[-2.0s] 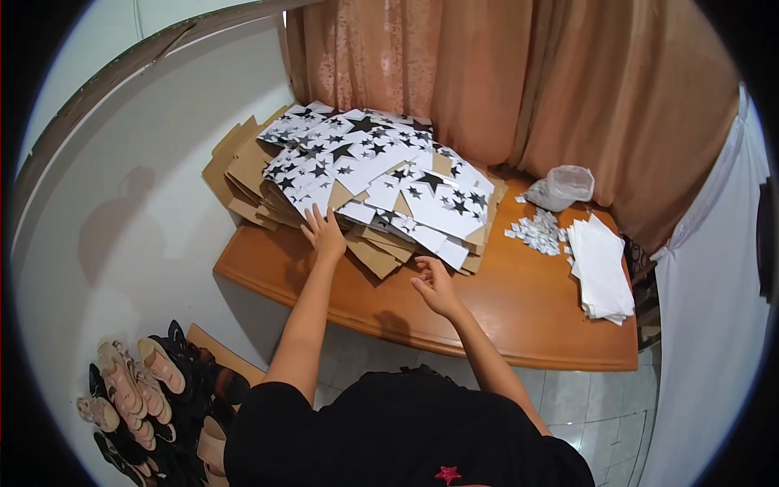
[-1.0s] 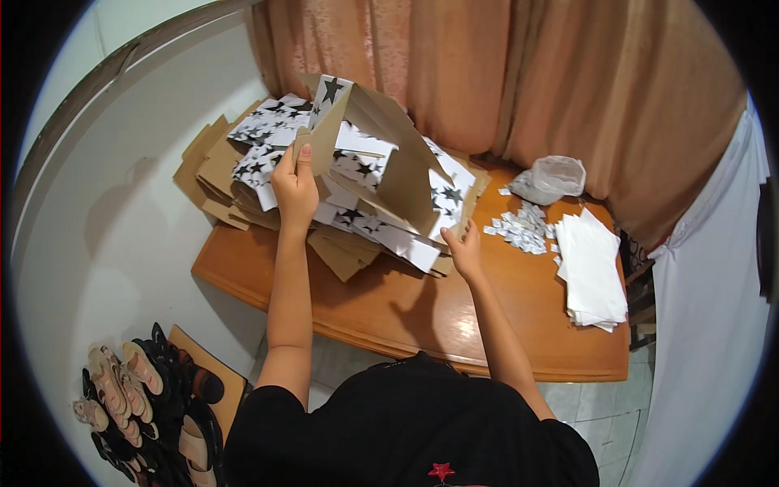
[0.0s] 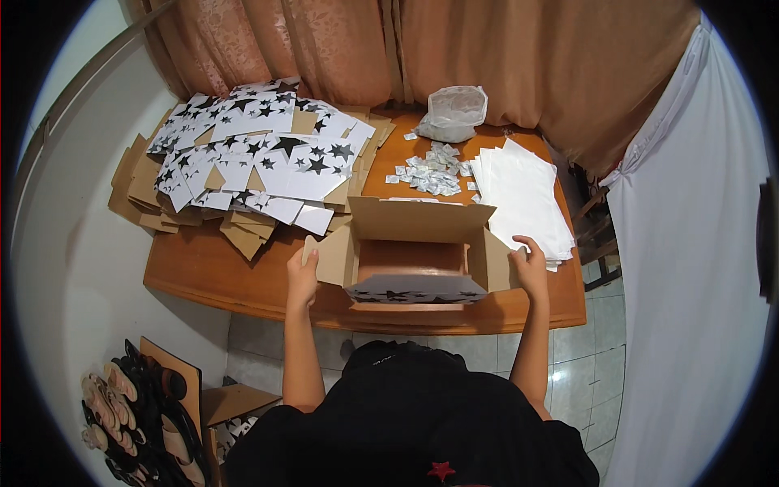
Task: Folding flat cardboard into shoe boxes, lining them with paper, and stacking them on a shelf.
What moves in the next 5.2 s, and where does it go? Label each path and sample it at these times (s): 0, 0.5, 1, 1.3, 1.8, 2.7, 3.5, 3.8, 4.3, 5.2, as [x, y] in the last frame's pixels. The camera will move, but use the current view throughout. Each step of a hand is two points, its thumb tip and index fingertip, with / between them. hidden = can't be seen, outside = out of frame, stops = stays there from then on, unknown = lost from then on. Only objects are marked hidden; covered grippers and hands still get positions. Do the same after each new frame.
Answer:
left hand: [313, 248]/[319, 246] [321, 251]/[319, 248] [381, 270]/[346, 243] [384, 302]/[349, 245] [386, 296]/[342, 231] unknown
right hand: [514, 252]/[512, 245] [501, 258]/[500, 252] [485, 251]/[489, 242] [477, 248]/[488, 216] [478, 260]/[475, 244] [503, 252]/[498, 247] [445, 260]/[460, 226] [441, 257]/[461, 225] [439, 256]/[460, 225] [446, 255]/[462, 230]

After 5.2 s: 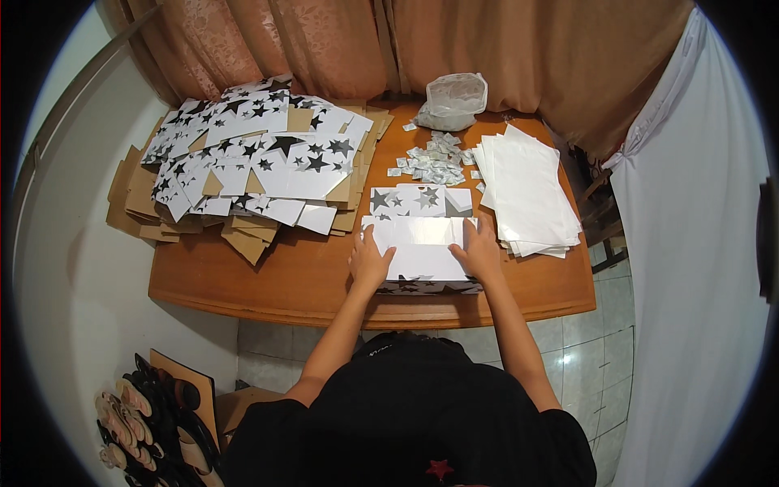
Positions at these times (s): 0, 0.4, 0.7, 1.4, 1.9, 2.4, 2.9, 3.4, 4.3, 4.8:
star-patterned cardboard shoe box: [421, 243] [422, 247] [420, 245] [387, 201] [406, 225] [420, 225] [420, 233] [417, 226] stops
white lining paper sheet: [528, 190] [528, 190] [528, 190] [528, 190] [528, 190] [528, 190] [528, 190] [528, 190] [529, 190] [505, 176]
left hand: [394, 250]/[368, 226] [394, 257]/[369, 229] [377, 253]/[361, 249] [393, 245]/[336, 211] [461, 291]/[473, 274] [386, 254]/[354, 233] [391, 257]/[355, 239] [479, 238]/[472, 213] [500, 217]/[503, 212] [473, 191]/[482, 185]
right hand: [453, 247]/[468, 220] [454, 254]/[465, 221] [455, 253]/[469, 222] [459, 229]/[462, 212] [469, 224]/[464, 228] [473, 235]/[475, 228] [451, 221]/[468, 197] [499, 250]/[509, 229] [511, 228]/[517, 222] [522, 231]/[523, 224]

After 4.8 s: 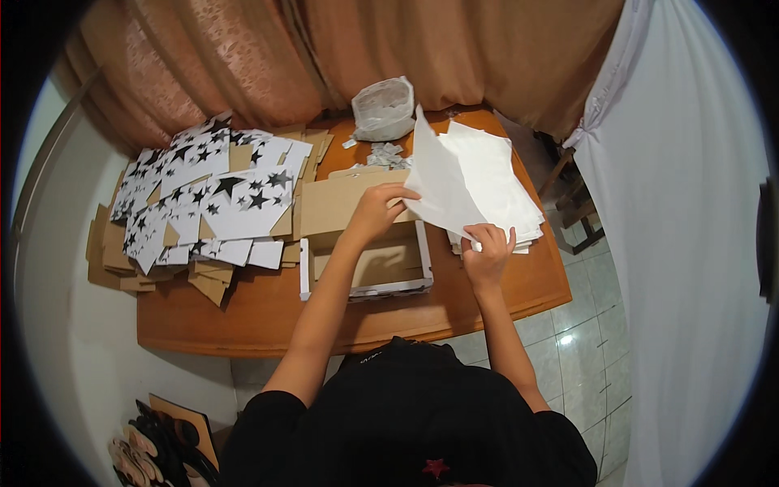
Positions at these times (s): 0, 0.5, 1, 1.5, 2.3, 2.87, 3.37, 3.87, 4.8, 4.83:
white lining paper sheet: [441, 183] [366, 230] [361, 241] [361, 233] [366, 237] [364, 238] [371, 237] [371, 234] [371, 243] [371, 244]
left hand: [406, 206]/[415, 198] [323, 277]/[333, 272] [329, 285]/[331, 272] [355, 301]/[365, 293] [389, 270]/[386, 267] [331, 235]/[325, 237] [333, 230]/[328, 233] [335, 223]/[325, 222] [384, 226]/[378, 198] [386, 227]/[379, 199]
right hand: [468, 238]/[467, 231] [394, 288]/[388, 284] [375, 286]/[384, 271] [377, 273]/[380, 260] [373, 229]/[365, 209] [373, 236]/[363, 211] [372, 291]/[371, 289] [377, 290]/[375, 288] [395, 167]/[396, 159] [396, 167]/[397, 159]

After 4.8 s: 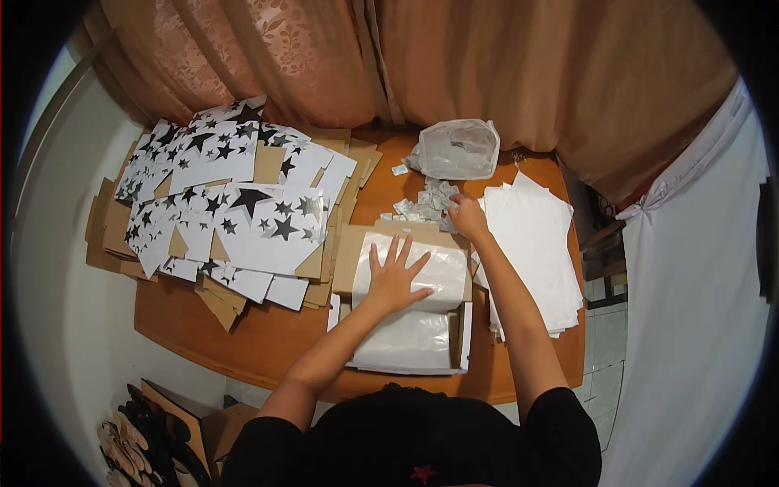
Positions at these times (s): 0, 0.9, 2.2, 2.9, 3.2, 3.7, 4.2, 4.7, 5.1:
star-patterned cardboard shoe box: [402, 308] [402, 308] [402, 308] [402, 308] [402, 308] [402, 308] [401, 300] [403, 302] [400, 325]
white lining paper sheet: [408, 304] [406, 307] [400, 336] [400, 344] [398, 350] [398, 341] [396, 341] [396, 341] hidden
small silica gel packet: [452, 206] [434, 252] [408, 324] hidden hidden hidden hidden hidden hidden
left hand: [428, 290]/[427, 255] [399, 270]/[383, 239] [357, 303]/[353, 297] [344, 329]/[350, 326] [391, 370]/[385, 352] [397, 357]/[386, 333] [357, 351]/[344, 308] [363, 335]/[337, 295] [377, 362]/[368, 348]
right hand: [449, 212]/[451, 201] [445, 249]/[441, 242] [461, 300]/[464, 290] [461, 339]/[448, 332] [436, 354]/[432, 343] [416, 347]/[423, 339] [467, 275]/[479, 263] [479, 271]/[487, 254] [457, 340]/[477, 326]

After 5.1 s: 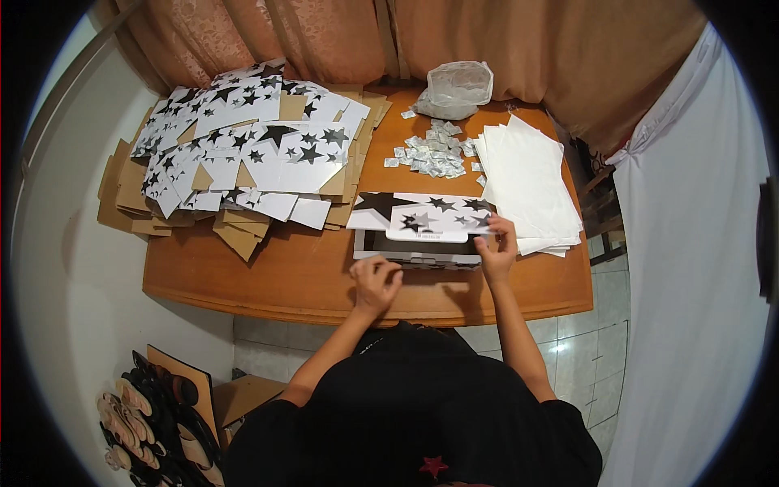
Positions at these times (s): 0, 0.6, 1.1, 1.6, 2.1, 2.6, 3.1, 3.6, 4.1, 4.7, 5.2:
star-patterned cardboard shoe box: [420, 229] [422, 225] [422, 224] [422, 224] [422, 223] [422, 223] [423, 222] [423, 222] [421, 223] [405, 249] [408, 273]
left hand: [397, 275]/[390, 258] [416, 287]/[414, 265] [405, 284]/[414, 268] [397, 258]/[400, 238] [399, 251]/[398, 241] [403, 258]/[398, 246] [415, 256]/[410, 245] [415, 257]/[411, 247] [414, 253]/[412, 246] [380, 276]/[363, 258] [404, 317]/[378, 299]
right hand: [474, 238]/[490, 224] [452, 255]/[464, 242] [450, 255]/[459, 245] [452, 260]/[458, 247] [449, 257]/[458, 248] [440, 261]/[448, 252] [424, 257]/[428, 255] [424, 255]/[427, 251] [424, 250]/[428, 243] [452, 248]/[462, 242] [442, 314]/[437, 292]

